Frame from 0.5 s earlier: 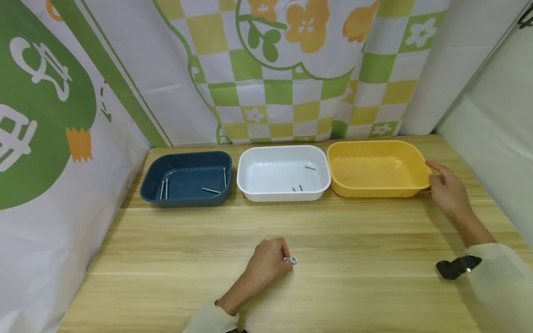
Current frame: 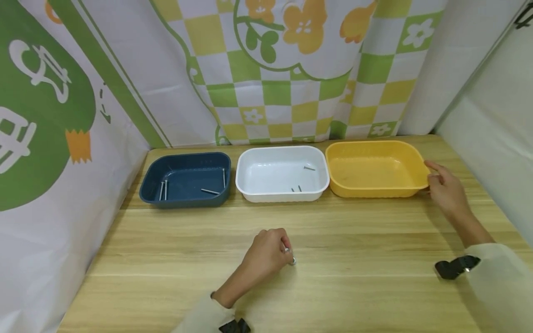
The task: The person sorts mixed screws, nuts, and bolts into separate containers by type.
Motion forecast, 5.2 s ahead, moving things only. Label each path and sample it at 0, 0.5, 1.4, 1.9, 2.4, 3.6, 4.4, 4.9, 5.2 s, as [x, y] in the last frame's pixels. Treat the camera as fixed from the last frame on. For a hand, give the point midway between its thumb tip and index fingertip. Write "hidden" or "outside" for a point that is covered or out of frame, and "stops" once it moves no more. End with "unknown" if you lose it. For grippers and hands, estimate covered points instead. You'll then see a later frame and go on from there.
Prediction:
silver hex nut: [286, 250] [303, 224] [328, 188] [342, 179] [347, 177] hidden hidden hidden hidden
left hand: [291, 252] [306, 227] [333, 193] [347, 181] [351, 179] [340, 171] [307, 202] [289, 222] [283, 232]

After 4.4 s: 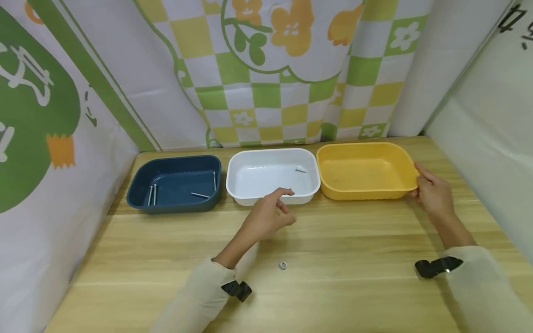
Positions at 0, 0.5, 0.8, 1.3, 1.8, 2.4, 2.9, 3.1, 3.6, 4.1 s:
silver hex nut: [282, 265] [282, 265] [282, 265] [282, 265] [282, 265] [287, 260] [287, 258] [286, 255] [294, 248] hidden
left hand: [298, 204] [279, 225] [274, 235] [276, 249] [288, 257] [291, 262] [291, 260] [290, 257] [299, 251] unknown

